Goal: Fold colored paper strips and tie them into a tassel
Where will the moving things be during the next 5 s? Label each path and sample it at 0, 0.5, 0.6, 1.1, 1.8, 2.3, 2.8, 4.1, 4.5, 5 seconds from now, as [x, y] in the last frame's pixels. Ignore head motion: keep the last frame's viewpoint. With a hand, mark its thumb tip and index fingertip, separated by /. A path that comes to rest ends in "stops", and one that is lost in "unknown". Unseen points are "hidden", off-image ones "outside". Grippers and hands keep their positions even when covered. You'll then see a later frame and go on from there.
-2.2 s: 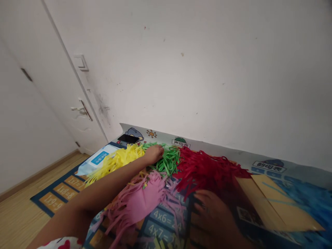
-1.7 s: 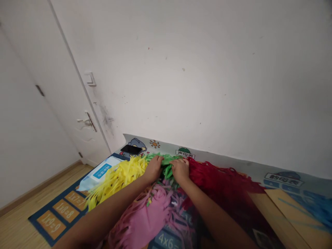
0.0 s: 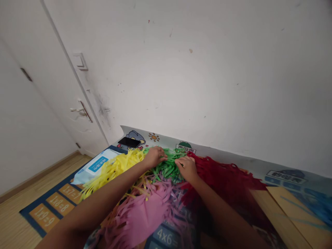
green fringed paper sheet: hidden [171, 162] [170, 161] [164, 134] [189, 188] outside outside outside outside outside
left hand: [167, 159]/[167, 158] [169, 157]/[170, 157] [168, 157]/[170, 153] [161, 116]/[161, 114] [191, 189]/[196, 181] outside/[231, 245] [231, 245]/[238, 239] [215, 238]/[211, 239] [216, 236]/[210, 237] [219, 240]/[222, 241]
right hand: [176, 161]/[174, 163] [173, 155]/[171, 154] [174, 153]/[171, 153] [162, 183]/[163, 174] [192, 210]/[182, 192] outside outside outside outside [254, 248]/[253, 244]

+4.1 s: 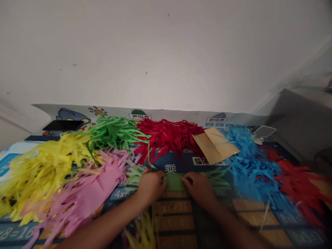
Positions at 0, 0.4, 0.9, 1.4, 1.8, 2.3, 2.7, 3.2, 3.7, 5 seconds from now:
green fringed paper sheet: [174, 182] [175, 182] [179, 180] [179, 176] [174, 179] [173, 176] [174, 176] [177, 175] [175, 174] [174, 173]
left hand: [164, 179]/[162, 181] [165, 177]/[162, 180] [167, 179]/[169, 179] [169, 184]/[167, 184] [163, 182]/[167, 183] [163, 174]/[158, 180] [162, 174]/[157, 180] [169, 182]/[167, 181] [165, 175]/[166, 178] [170, 175]/[170, 177]
right hand: [184, 178]/[185, 181] [184, 177]/[185, 180] [189, 173]/[189, 171] [189, 180]/[188, 183] [184, 182]/[183, 184] [185, 174]/[187, 176] [185, 175]/[187, 177] [186, 179]/[186, 180] [184, 174]/[185, 177] [178, 173]/[179, 173]

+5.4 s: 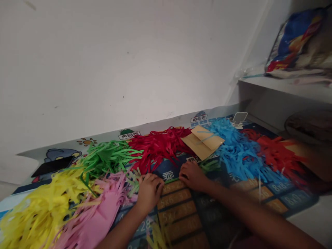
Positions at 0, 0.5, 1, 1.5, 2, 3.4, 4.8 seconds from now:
green fringed paper sheet: [172, 181] [173, 179] [183, 206] outside hidden hidden [150, 217]
left hand: [163, 181]/[164, 184] [170, 181]/[170, 183] [167, 205]/[177, 199] [176, 225]/[183, 222] unknown
right hand: [180, 176]/[182, 177] [177, 178]/[178, 179] [176, 199]/[180, 203] [176, 222]/[179, 216] [211, 157]/[208, 155] [179, 212]/[179, 209] [184, 219]/[183, 223]

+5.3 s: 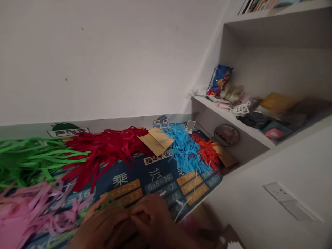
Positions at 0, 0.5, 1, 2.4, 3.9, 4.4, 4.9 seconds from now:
green fringed paper sheet: [104, 210] [94, 242] outside hidden hidden hidden outside
white string with stiff tip: [195, 183] [194, 180] [153, 248] hidden outside outside hidden
right hand: [129, 218]/[131, 217] [194, 168]/[195, 173] outside outside unknown

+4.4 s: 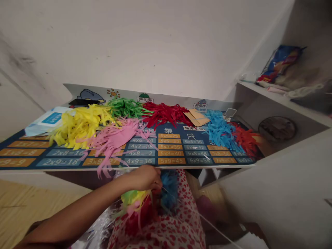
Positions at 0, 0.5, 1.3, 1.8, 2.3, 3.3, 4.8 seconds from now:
green fringed paper sheet: hidden [141, 185] [181, 200] [197, 188] [192, 197] [207, 201] [197, 196]
multicolored paper tassel garland: [148, 203] [142, 210] [159, 198] [168, 190] [168, 194] [183, 192] [176, 192]
white string with stiff tip: [213, 225] hidden hidden [134, 182] [136, 174] hidden hidden
left hand: [161, 187]/[157, 192] [144, 184]/[147, 182] [112, 195]/[113, 207] [110, 182]/[113, 181] [124, 169]/[126, 171] [174, 155]/[179, 163] [164, 173]/[165, 178]

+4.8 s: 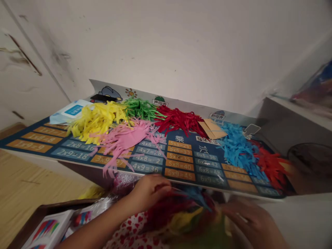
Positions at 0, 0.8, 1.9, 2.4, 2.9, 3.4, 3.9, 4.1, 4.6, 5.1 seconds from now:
green fringed paper sheet: [210, 230] [223, 240] [192, 210] hidden hidden hidden hidden hidden hidden hidden
multicolored paper tassel garland: [184, 216] [200, 220] [173, 194] [153, 200] [159, 206] [164, 228] [164, 207] [162, 207] [159, 221] [168, 211]
left hand: [173, 188]/[173, 194] [186, 199]/[188, 204] [161, 164]/[157, 172] [159, 227]/[158, 238] unknown
right hand: [223, 209]/[218, 211] [244, 217]/[241, 222] [200, 184]/[203, 193] [173, 203]/[170, 212] [169, 211]/[168, 220] [190, 235]/[197, 245] [189, 207]/[188, 217] [187, 204]/[188, 215] [178, 202]/[179, 209] [179, 202]/[180, 208]

